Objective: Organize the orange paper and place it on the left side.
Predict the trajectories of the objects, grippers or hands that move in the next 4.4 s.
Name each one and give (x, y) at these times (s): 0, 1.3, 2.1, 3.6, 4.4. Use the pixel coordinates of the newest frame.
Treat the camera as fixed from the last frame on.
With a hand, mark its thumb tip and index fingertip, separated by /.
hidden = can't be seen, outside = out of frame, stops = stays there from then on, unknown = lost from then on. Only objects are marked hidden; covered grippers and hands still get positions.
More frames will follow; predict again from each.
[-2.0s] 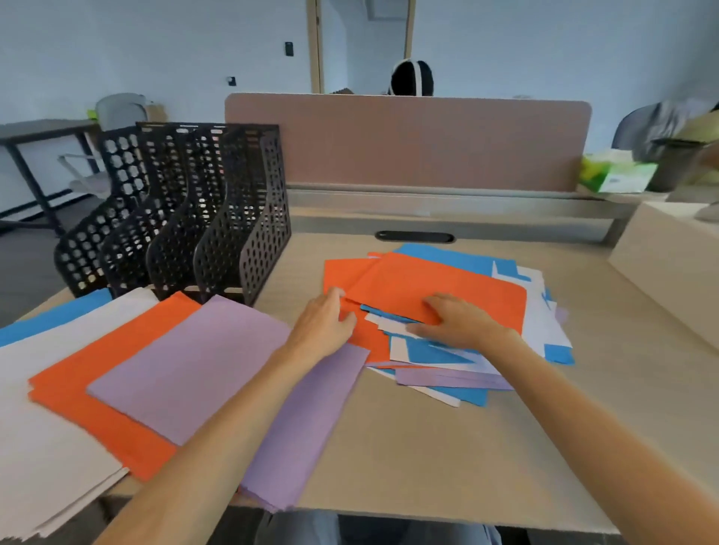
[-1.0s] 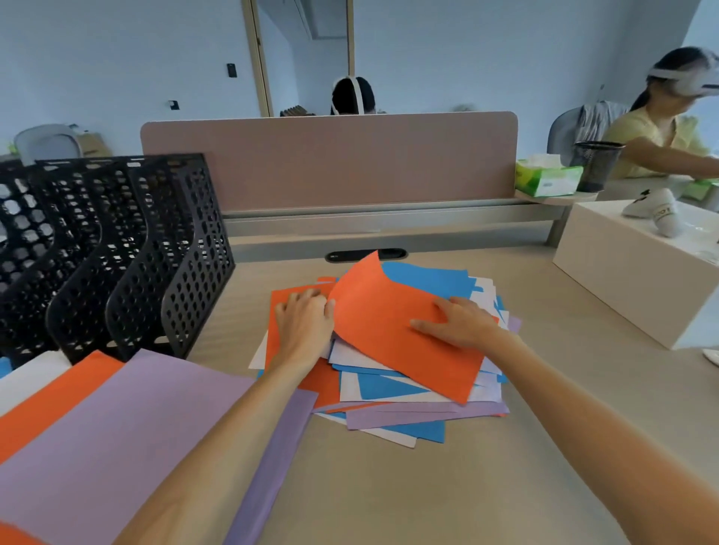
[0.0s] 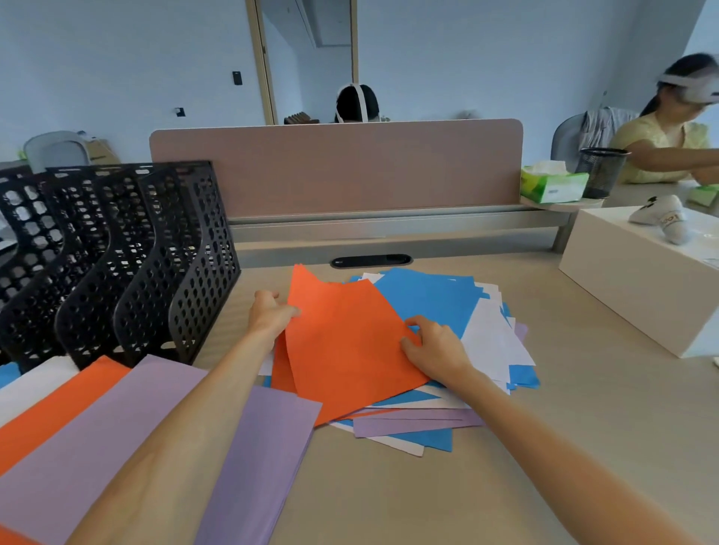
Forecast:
orange paper sheets: (348, 343) (145, 333) (100, 348) outside (49, 530)
purple paper stack: (135, 444) (135, 444) (135, 444) (175, 491) (161, 420)
left hand: (300, 312)/(277, 299) (46, 316)/(39, 293) (3, 382)/(9, 356) outside outside
right hand: (405, 334)/(406, 321) (203, 300)/(204, 293) (181, 356)/(184, 335) (83, 517)/(39, 454) (112, 384)/(99, 350)

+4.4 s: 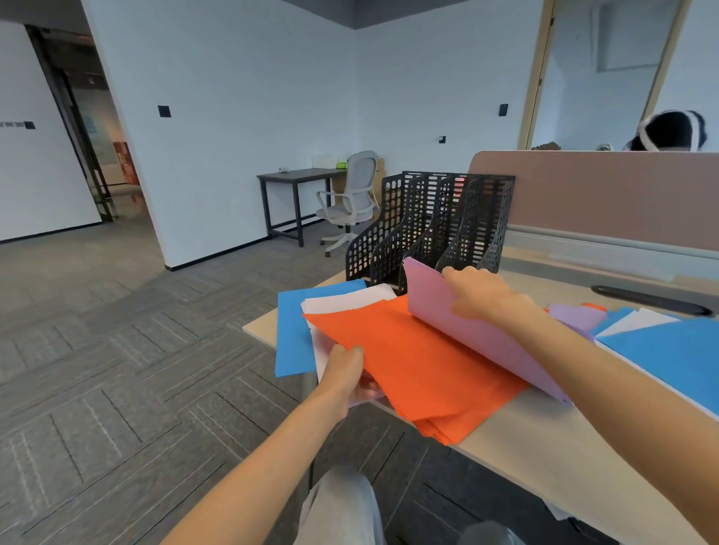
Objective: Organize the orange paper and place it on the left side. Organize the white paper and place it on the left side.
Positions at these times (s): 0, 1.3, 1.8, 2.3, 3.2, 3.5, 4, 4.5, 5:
white paper sheets: outside outside (698, 379) outside (632, 344) (592, 348) (518, 326) (519, 346) (547, 255)
blue paper sheets: (668, 357) (668, 357) outside outside outside outside stops
purple paper stack: (483, 331) (471, 372) stops
left hand: (362, 355)/(368, 352) (497, 327)/(500, 313) (608, 354)/(596, 344) (613, 349)/(614, 342) (527, 328)/(525, 334) (508, 315)/(486, 324) (438, 305)/(445, 308) (411, 262)/(418, 276) (476, 228)/(480, 229)
right hand: (458, 299)/(451, 278) (541, 336)/(546, 337) (713, 401)/(715, 381) outside outside (638, 360)/(654, 353) (553, 304)/(556, 313) (526, 304)/(529, 294) (592, 245)/(599, 250)

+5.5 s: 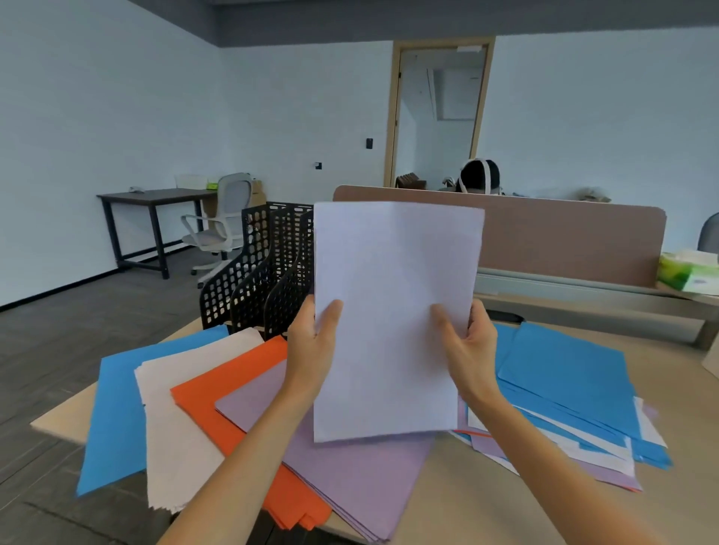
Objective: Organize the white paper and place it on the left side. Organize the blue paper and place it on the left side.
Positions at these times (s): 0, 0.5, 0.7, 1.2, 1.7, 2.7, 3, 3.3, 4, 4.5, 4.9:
white paper sheets: (393, 320) (349, 323) (267, 364) (100, 478) (90, 484) (239, 406) (238, 411) (227, 415) hidden hidden hidden
blue paper sheets: (567, 376) (567, 376) (567, 376) (567, 376) (567, 376) (567, 376) (567, 376) (567, 376) (567, 376) (567, 376) (566, 359)
purple paper stack: (354, 472) (354, 472) (354, 472) (354, 472) (354, 472) (389, 450) (367, 396) (365, 390) (317, 413) stops
orange paper stack: (213, 405) (213, 405) (213, 405) (213, 405) (239, 422) (306, 367) (297, 382) (293, 388) (226, 364) stops
left hand: (339, 301)/(343, 287) (303, 317)/(308, 302) (218, 350)/(228, 343) (19, 486)/(41, 472) (2, 492)/(25, 478) (170, 404)/(182, 394) (177, 404)/(184, 398) (174, 401)/(182, 395) (207, 384)/(216, 370) (441, 363)/(437, 359) (468, 352)/(450, 334)
right hand: (438, 308)/(442, 306) (394, 323)/(399, 318) (322, 343)/(327, 334) (265, 521)/(244, 416) (234, 484)/(235, 432) (289, 372)/(288, 362) (275, 392)/(274, 373) (268, 401)/(266, 385) (270, 373)/(265, 353) (509, 372)/(497, 365) (534, 395)/(546, 375)

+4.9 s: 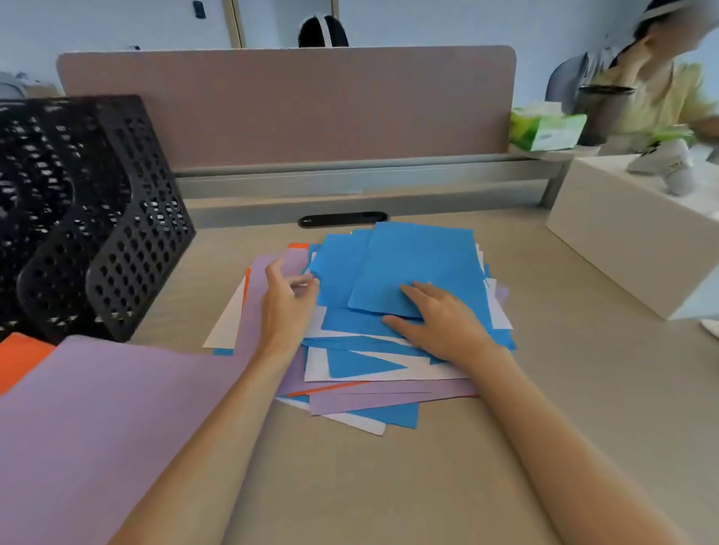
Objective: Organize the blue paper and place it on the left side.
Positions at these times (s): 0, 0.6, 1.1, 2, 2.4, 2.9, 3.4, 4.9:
blue paper sheets: (404, 275) (382, 271) (423, 313) (431, 332) (399, 357) (298, 131) (329, 277) hidden
purple paper stack: (101, 433) (101, 433) (101, 433) (101, 433) (101, 433) (101, 433) (101, 433) (155, 403)
orange paper stack: (20, 357) (20, 357) (20, 357) (20, 357) (20, 357) (20, 357) (20, 357) (186, 400)
left hand: (311, 283)/(288, 264) (309, 291)/(279, 267) (323, 267)/(327, 257) (378, 288)/(364, 267) (333, 302)/(335, 278) (246, 171)/(239, 144) (295, 267)/(302, 257) unknown
right hand: (388, 315)/(403, 285) (419, 312)/(404, 304) (410, 323)/(410, 321) (443, 292)/(461, 303) (436, 291)/(454, 289) (433, 170)/(442, 151) (412, 282)/(401, 275) outside

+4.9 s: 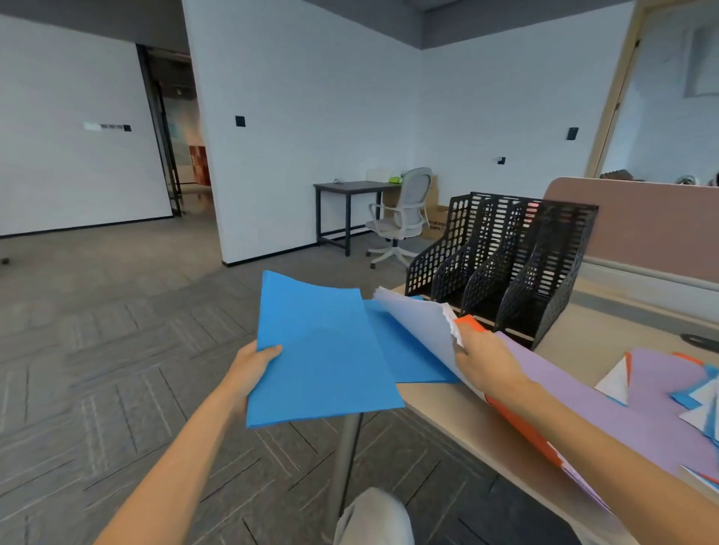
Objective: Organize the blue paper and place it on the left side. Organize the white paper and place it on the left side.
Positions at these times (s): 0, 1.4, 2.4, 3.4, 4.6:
blue paper sheets: (320, 354) (393, 340) (360, 314) hidden hidden
purple paper stack: (567, 399) (583, 405) (533, 399) stops
orange paper stack: (511, 416) (497, 410) (444, 329) stops
white paper stack: (433, 331) (422, 328) (446, 313) stops
left hand: (281, 348)/(290, 342) (364, 326)/(369, 327) (430, 313)/(436, 310) outside/(709, 401) outside/(705, 395)
right hand: (457, 342)/(455, 333) (450, 340)/(446, 328) (468, 350)/(468, 341) outside outside

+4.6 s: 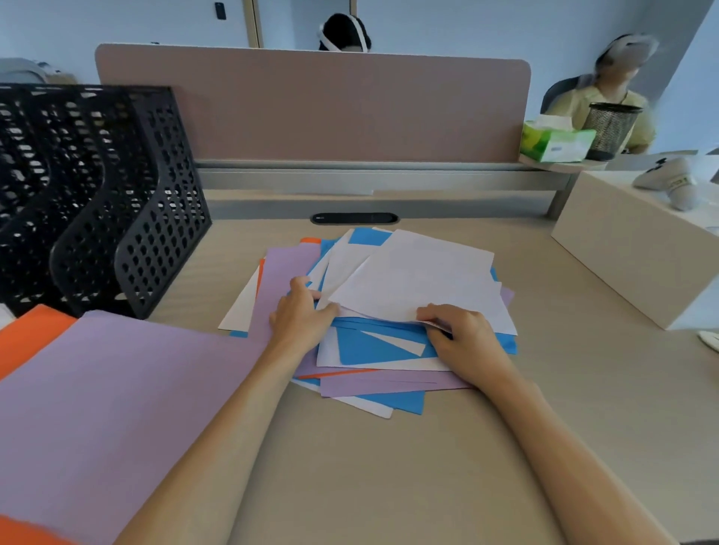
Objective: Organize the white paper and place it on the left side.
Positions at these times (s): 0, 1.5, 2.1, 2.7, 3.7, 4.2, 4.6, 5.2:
white paper sheets: (410, 281) (400, 311) (410, 256) (415, 238) hidden hidden hidden outside
purple paper stack: (112, 416) (112, 416) (112, 416) (112, 416) (112, 416) (112, 416) (188, 380) (154, 407)
orange paper stack: (28, 335) (28, 335) (28, 335) (28, 335) (28, 335) (35, 413) outside (23, 359)
left hand: (336, 301)/(311, 282) (328, 283)/(297, 265) (344, 232)/(345, 202) (340, 235)/(339, 215) outside outside outside outside
right hand: (431, 326)/(418, 317) (497, 292)/(483, 307) (458, 240)/(456, 245) (482, 245)/(482, 252) outside outside outside outside

